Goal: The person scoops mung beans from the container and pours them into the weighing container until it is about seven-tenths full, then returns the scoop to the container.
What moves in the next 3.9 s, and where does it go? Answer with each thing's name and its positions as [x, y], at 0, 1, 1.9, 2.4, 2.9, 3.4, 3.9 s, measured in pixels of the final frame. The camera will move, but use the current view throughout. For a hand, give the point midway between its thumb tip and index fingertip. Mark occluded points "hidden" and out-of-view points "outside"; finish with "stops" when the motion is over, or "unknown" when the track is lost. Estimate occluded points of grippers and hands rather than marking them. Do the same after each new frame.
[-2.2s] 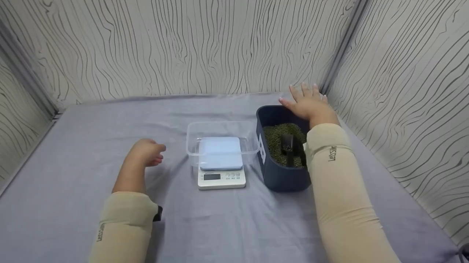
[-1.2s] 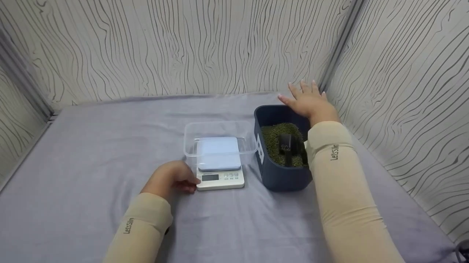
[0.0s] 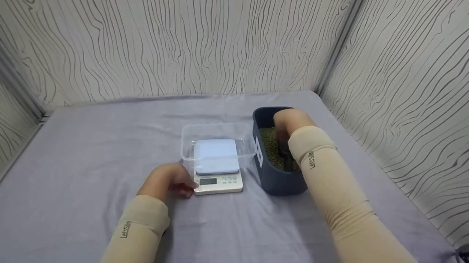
black plastic scoop: [284, 149] [282, 143] [275, 131] [272, 128] [271, 126] [271, 125] [275, 127]
right hand: [290, 142] [279, 141] [294, 147] [293, 137] [287, 132] [287, 133] [295, 129]

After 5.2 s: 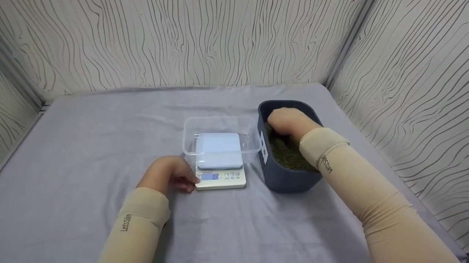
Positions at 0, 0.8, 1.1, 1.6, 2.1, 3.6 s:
black plastic scoop: [279, 137] [283, 150] [284, 151] [285, 143] [285, 136] [286, 118]
right hand: [284, 134] [289, 152] [294, 148] [295, 140] [302, 136] [304, 120]

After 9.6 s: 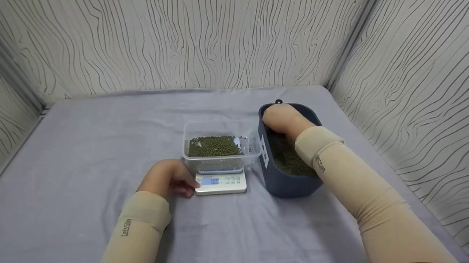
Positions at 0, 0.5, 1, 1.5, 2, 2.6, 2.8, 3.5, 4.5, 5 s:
black plastic scoop: [278, 133] [279, 140] [284, 149] [290, 156] [290, 154] [290, 147] [290, 146] [294, 136] [301, 120] [301, 119]
right hand: [278, 129] [280, 137] [288, 144] [297, 148] [301, 148] [306, 139] [308, 137] [315, 129] [322, 121] [322, 119]

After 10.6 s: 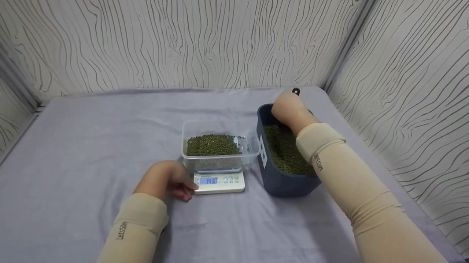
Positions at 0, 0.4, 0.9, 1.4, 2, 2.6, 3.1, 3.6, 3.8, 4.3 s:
black plastic scoop: [284, 127] [283, 141] [283, 147] [283, 152] [284, 150] [287, 145] [287, 142] [288, 136] [288, 135] [292, 129]
right hand: [290, 119] [288, 134] [288, 144] [292, 149] [298, 144] [302, 137] [305, 134] [308, 130] [309, 128] [315, 122]

